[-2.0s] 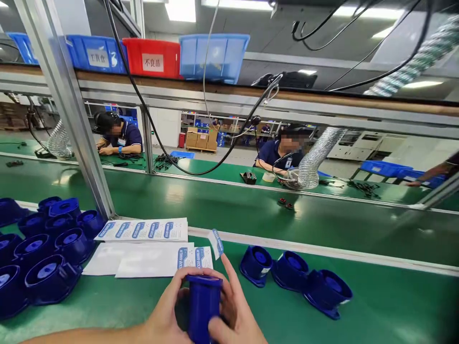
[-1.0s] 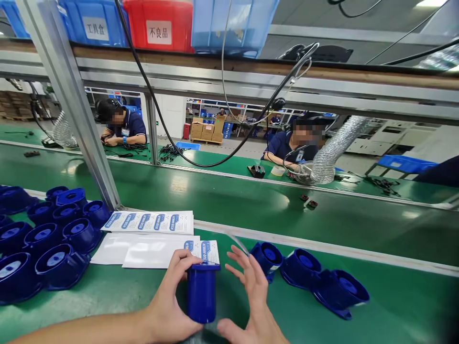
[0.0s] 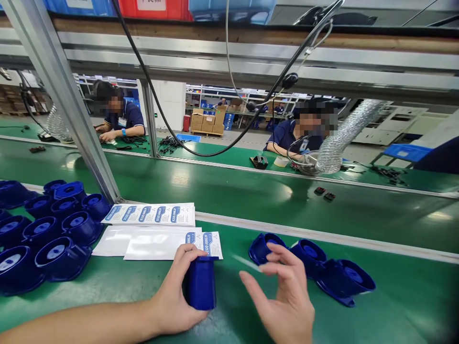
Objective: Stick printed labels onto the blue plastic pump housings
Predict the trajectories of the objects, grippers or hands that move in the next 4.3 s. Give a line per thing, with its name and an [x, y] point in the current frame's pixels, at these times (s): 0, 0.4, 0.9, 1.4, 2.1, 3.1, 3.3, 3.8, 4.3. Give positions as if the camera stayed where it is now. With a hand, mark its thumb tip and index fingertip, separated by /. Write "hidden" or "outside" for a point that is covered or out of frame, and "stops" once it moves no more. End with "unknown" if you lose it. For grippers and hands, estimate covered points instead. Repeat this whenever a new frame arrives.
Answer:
blue and white printed label: [246, 262] [234, 274] [219, 289] stops

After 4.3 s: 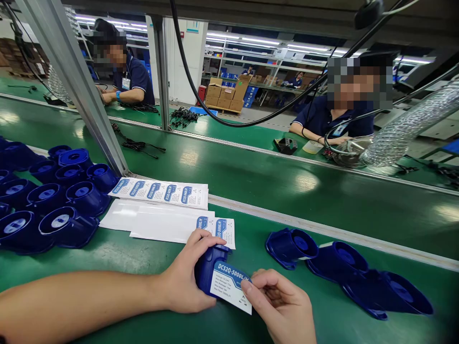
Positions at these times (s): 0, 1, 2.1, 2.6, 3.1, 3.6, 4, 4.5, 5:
blue plastic pump housing: [211, 269] [211, 269] [213, 278] [223, 288] [215, 276] [218, 282] [230, 258] [226, 264] [225, 272]
blue and white printed label: [232, 286] [231, 285] [233, 293] [232, 300] [224, 293] [228, 291] [243, 259] [233, 264] [233, 274]
left hand: [213, 297]/[227, 245] [212, 296]/[227, 245] [212, 301]/[230, 253] [217, 304]/[238, 276] [213, 297]/[220, 273] [222, 293]/[213, 251] [224, 297]/[215, 245] [220, 281]/[214, 232] [224, 288]/[221, 250]
right hand: [241, 278]/[249, 295] [241, 277]/[248, 293] [248, 270]/[250, 254] [218, 309]/[228, 258] [202, 313]/[223, 268] [225, 299]/[233, 253] [228, 293]/[237, 243] [228, 288]/[232, 245] [223, 290]/[225, 252]

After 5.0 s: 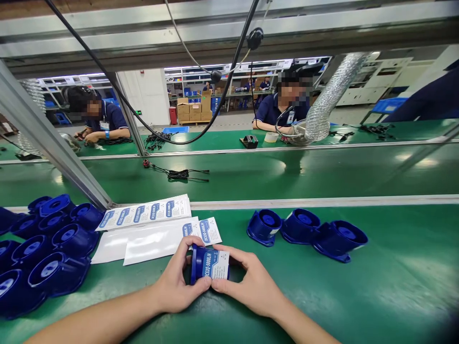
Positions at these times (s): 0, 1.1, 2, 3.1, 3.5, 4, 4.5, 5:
blue plastic pump housing: [209, 266] [206, 269] [208, 280] [205, 282] [206, 284] [206, 286] [205, 284] [203, 288]
blue and white printed label: [216, 265] [213, 269] [215, 285] [210, 288] [210, 292] [209, 292] [208, 287] [208, 299]
left hand: [210, 279]/[203, 248] [210, 277]/[199, 255] [213, 278]/[198, 280] [206, 261]/[202, 251] [206, 265]/[202, 254] [197, 267]/[203, 247] [197, 272]/[202, 248] [201, 278]/[204, 252]
right hand: [210, 281]/[208, 249] [210, 288]/[207, 251] [213, 263]/[216, 270] [202, 292]/[218, 279] [204, 269]/[217, 280] [200, 301]/[195, 275] [192, 304]/[198, 279] [198, 287]/[202, 278]

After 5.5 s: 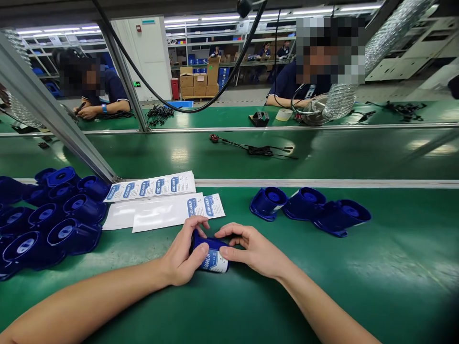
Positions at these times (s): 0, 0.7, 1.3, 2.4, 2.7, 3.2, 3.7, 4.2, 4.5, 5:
blue plastic pump housing: [211, 253] [219, 237] [208, 244] [212, 235] [208, 236] [211, 238] [215, 240] [211, 238] [211, 236] [236, 235]
blue and white printed label: [215, 260] [222, 243] [205, 248] [206, 241] [201, 244] [208, 244] [213, 245] [214, 242] [214, 240] hidden
left hand: [205, 246]/[208, 222] [202, 245]/[205, 208] [191, 225]/[203, 206] [199, 228]/[209, 207] [205, 231]/[216, 215] [225, 269]/[218, 218] [224, 269]/[207, 211] [219, 255]/[200, 216] [219, 257]/[201, 214] [209, 243]/[211, 216]
right hand: [218, 251]/[216, 238] [236, 229]/[219, 209] [221, 257]/[214, 208] [220, 247]/[221, 202] [209, 246]/[220, 206] [221, 244]/[220, 203] [229, 247]/[217, 204] [227, 229]/[214, 214] [231, 228]/[225, 205] [228, 234]/[228, 203]

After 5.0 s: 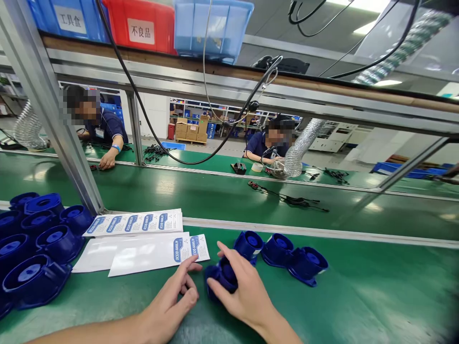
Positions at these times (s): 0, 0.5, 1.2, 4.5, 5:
blue plastic pump housing: [221, 279] [251, 254] [255, 256] stops
blue plastic pump housing: [36, 282] [36, 282] [36, 282] hidden [214, 279]
blue and white printed label: [199, 247] [199, 247] [202, 279] hidden [236, 235]
white label backing sheet: [158, 255] [159, 255] [172, 275] hidden [143, 252]
left hand: [194, 289]/[197, 257] [165, 263]/[181, 236] [178, 272]/[193, 263] unknown
right hand: [213, 279]/[214, 245] [241, 245]/[244, 230] [213, 267]/[206, 267] unknown

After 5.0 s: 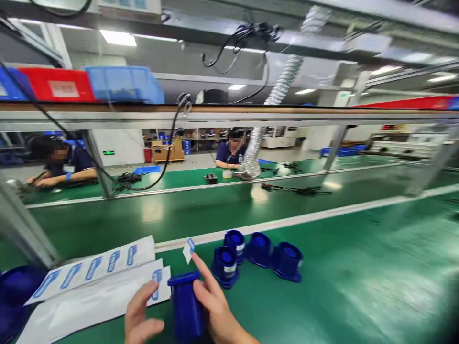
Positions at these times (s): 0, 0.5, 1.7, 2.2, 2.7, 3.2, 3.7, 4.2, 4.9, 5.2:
blue plastic pump housing: [189, 306] [186, 313] [181, 316] [174, 282] [162, 295] [167, 312] [167, 301] [166, 309] [167, 314] [168, 312]
blue and white printed label: [189, 250] [184, 250] [183, 247] [180, 250] [176, 253] [192, 245] [190, 270] [183, 292] [178, 308] [178, 308]
left hand: [169, 325]/[157, 281] outside/[167, 279] [175, 329]/[170, 288] [242, 323]/[238, 272] unknown
right hand: [195, 280]/[190, 255] [193, 283]/[191, 258] [169, 321]/[191, 258] unknown

